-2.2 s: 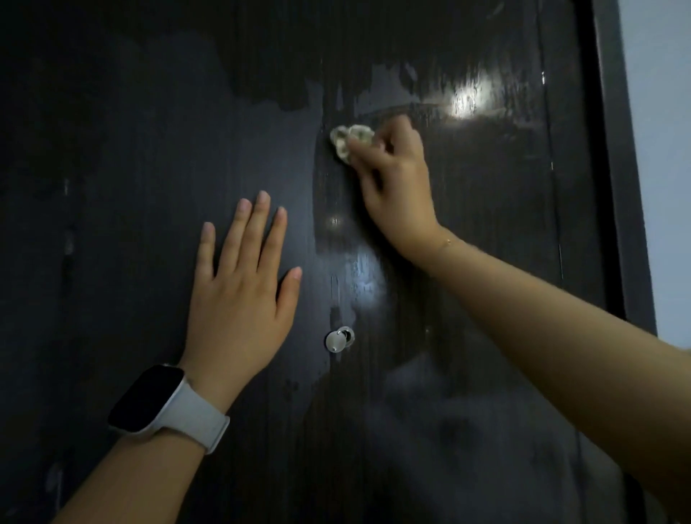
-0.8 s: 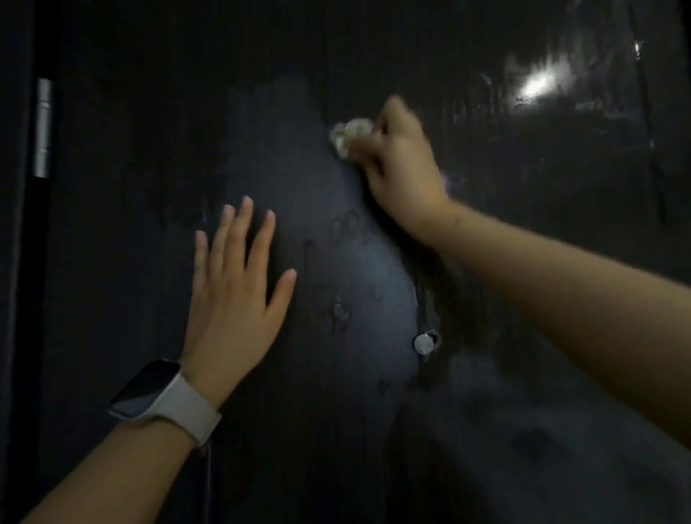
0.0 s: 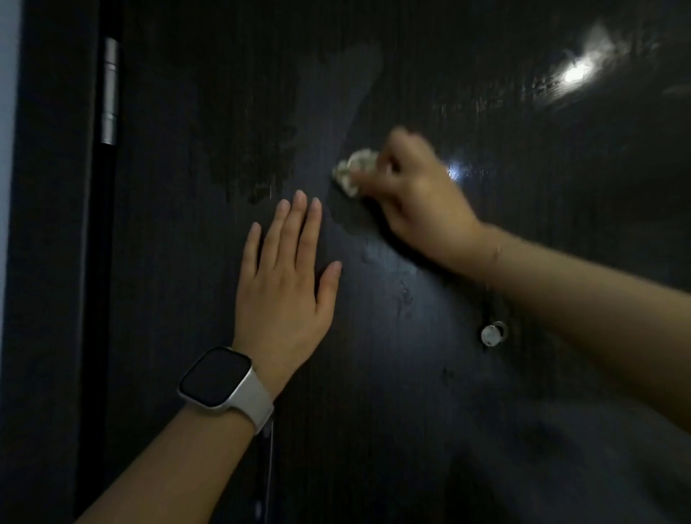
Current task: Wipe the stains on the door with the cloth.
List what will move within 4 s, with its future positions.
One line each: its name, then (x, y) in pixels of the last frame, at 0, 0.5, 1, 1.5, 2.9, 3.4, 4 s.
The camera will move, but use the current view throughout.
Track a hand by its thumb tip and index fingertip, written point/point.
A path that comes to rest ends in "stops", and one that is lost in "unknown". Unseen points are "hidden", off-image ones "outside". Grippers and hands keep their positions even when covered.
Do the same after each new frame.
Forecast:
small patterned cream cloth: (355, 172) (305, 235) (278, 168) (285, 72) (132, 171) (148, 311) (253, 368)
left hand: (332, 259)/(306, 202) (211, 199)/(192, 144) (195, 208)/(187, 161) (194, 207)/(186, 159) (78, 218)/(66, 166) (84, 328)/(63, 275) (146, 429)/(98, 357)
right hand: (369, 181)/(354, 173) (315, 243)/(299, 245) (288, 177)/(276, 166) (280, 76)/(288, 76) (140, 185)/(131, 162) (156, 332)/(142, 307) (269, 401)/(241, 367)

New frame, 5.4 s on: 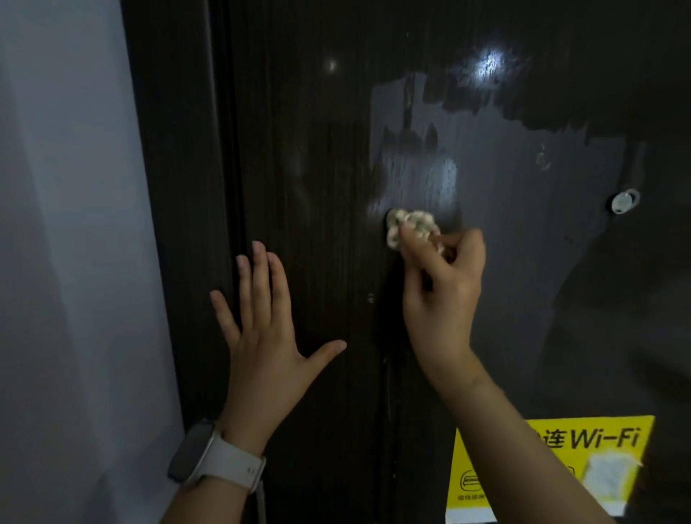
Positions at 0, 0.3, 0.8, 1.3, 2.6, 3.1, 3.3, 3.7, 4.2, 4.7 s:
small patterned cream cloth: (416, 229) (419, 73) (478, 63) (591, 108) (506, 351) (490, 388) (561, 384) (452, 408) (399, 417) (396, 423)
left hand: (347, 341)/(273, 248) (350, 339)/(272, 248) (348, 338)/(273, 248) (399, 339)/(323, 247) (408, 368)/(340, 277) (397, 414)/(336, 335) (396, 414)/(335, 334) (346, 439)/(316, 364) (334, 429)/(309, 367) (334, 447)/(313, 372)
right hand: (417, 256)/(406, 225) (429, 97)/(411, 75) (483, 79)/(459, 55) (596, 139)/(579, 103) (520, 377)/(504, 341) (503, 413)/(486, 382) (549, 395)/(558, 379) (448, 425)/(449, 401) (399, 425)/(395, 407) (394, 438)/(390, 411)

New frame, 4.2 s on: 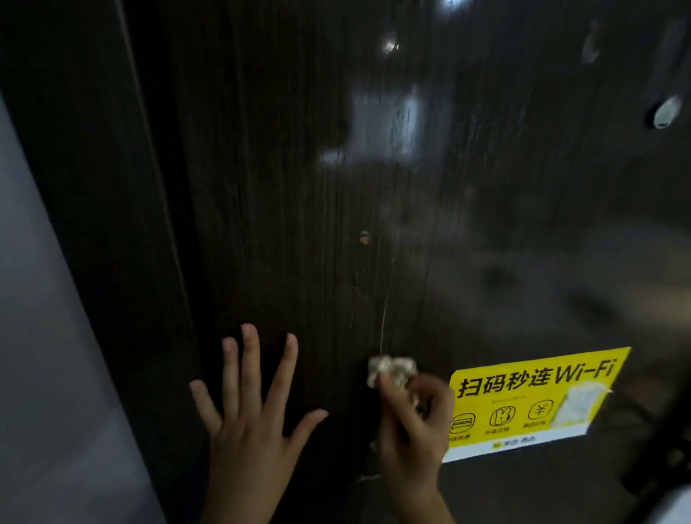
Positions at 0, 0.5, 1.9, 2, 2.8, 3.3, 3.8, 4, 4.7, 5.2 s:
small patterned cream cloth: (393, 373) (389, 378) (393, 311) (390, 352) (421, 181) (282, 151) (218, 117) (223, 245) (276, 388) (404, 447)
left hand: (321, 393)/(285, 325) (321, 412)/(291, 331) (350, 381)/(320, 303) (350, 334)/(323, 253) (337, 271)/(318, 192) (202, 291)/(122, 206) (180, 294)/(117, 212) (187, 337)/(137, 266) (237, 429)/(172, 387) (254, 434)/(173, 393)
right hand: (392, 381)/(388, 362) (387, 395)/(383, 367) (395, 336)/(384, 302) (395, 366)/(388, 335) (436, 215)/(416, 172) (311, 180)/(279, 137) (248, 150)/(213, 100) (243, 281)/(210, 232) (284, 407)/(268, 381) (406, 457)/(398, 442)

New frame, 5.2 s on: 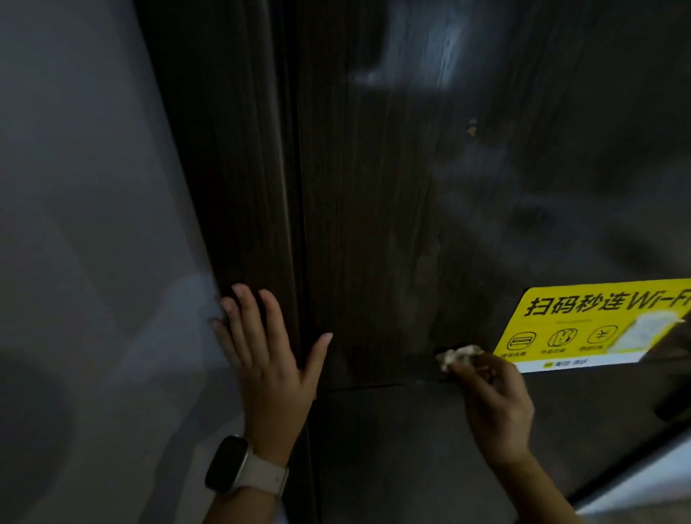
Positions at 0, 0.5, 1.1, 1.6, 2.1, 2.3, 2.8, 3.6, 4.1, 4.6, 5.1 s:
small patterned cream cloth: (461, 359) (378, 375) (342, 387) (458, 380) (454, 394) (474, 398) (521, 301) (443, 365) (414, 346) (422, 312) outside
left hand: (329, 334)/(263, 288) (332, 356)/(272, 310) (332, 353)/(273, 309) (341, 354)/(286, 311) (378, 363)/(359, 309) (378, 362)/(360, 309) (378, 360)/(358, 306) (377, 369)/(358, 310) (341, 352)/(294, 304) (341, 357)/(294, 307) outside/(340, 493)
right hand: (463, 367)/(455, 354) (382, 392)/(372, 371) (345, 401)/(337, 389) (446, 392)/(447, 392) (449, 388)/(457, 389) (473, 385)/(483, 387) (523, 293)/(531, 288) (429, 375)/(420, 360) (408, 357)/(396, 336) (418, 328)/(408, 306) outside

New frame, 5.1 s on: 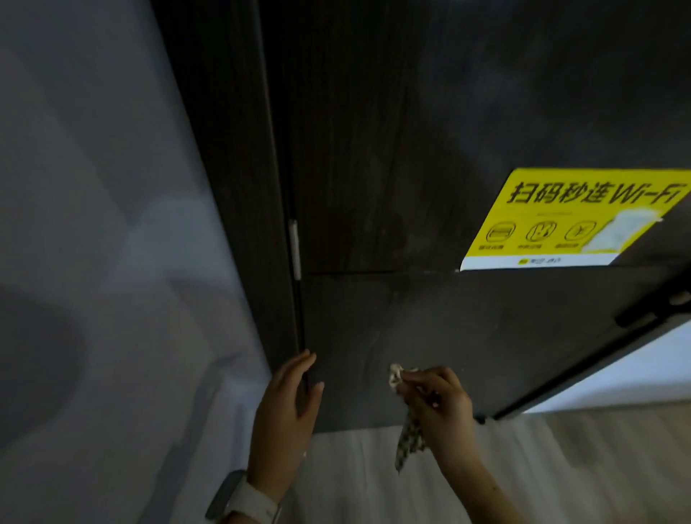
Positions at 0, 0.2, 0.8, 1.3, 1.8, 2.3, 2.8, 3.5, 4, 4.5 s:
small patterned cream cloth: (408, 408) (405, 455) (361, 440) (384, 386) (369, 346) (376, 337) (369, 346) (363, 375) (403, 337) (377, 328)
left hand: (324, 384)/(319, 351) (329, 438)/(321, 407) (320, 446)/(318, 427) (334, 406)/(334, 388) (325, 346)/(318, 326) (324, 346)/(318, 329) (324, 346)/(318, 330) (326, 344)/(320, 331) (313, 348)/(311, 335) (299, 333)/(283, 322)
right hand: (399, 387)/(399, 380) (397, 434)/(397, 427) (357, 433)/(357, 429) (382, 389)/(389, 378) (374, 346)/(375, 348) (380, 335)/(380, 335) (375, 346)/(375, 346) (366, 376)/(363, 369) (410, 334)/(411, 333) (384, 330)/(377, 318)

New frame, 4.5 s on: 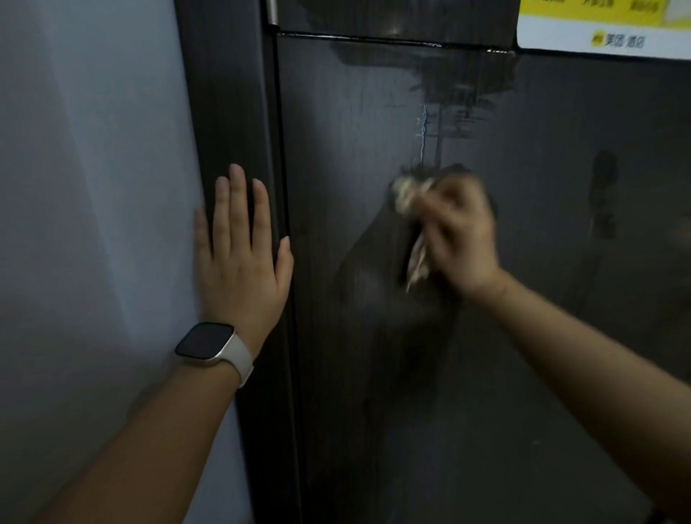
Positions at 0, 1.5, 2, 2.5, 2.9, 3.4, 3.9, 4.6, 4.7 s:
small patterned cream cloth: (412, 205) (371, 323) (334, 246) (316, 184) (298, 111) (306, 284) (333, 300) (377, 363) (382, 383)
left hand: (282, 235)/(250, 180) (286, 250)/(265, 199) (277, 229)/(261, 177) (277, 231)/(252, 176) (262, 229)/(251, 178) (271, 291)/(255, 246) (287, 377)/(267, 338) (312, 419)/(287, 376) (324, 438)/(302, 392)
right hand: (425, 201)/(410, 184) (380, 319)/(356, 309) (348, 240)/(325, 230) (323, 176)/(306, 164) (307, 110)/(287, 95) (321, 285)/(300, 267) (341, 293)/(323, 281) (385, 359)/(368, 349) (392, 380)/(378, 366)

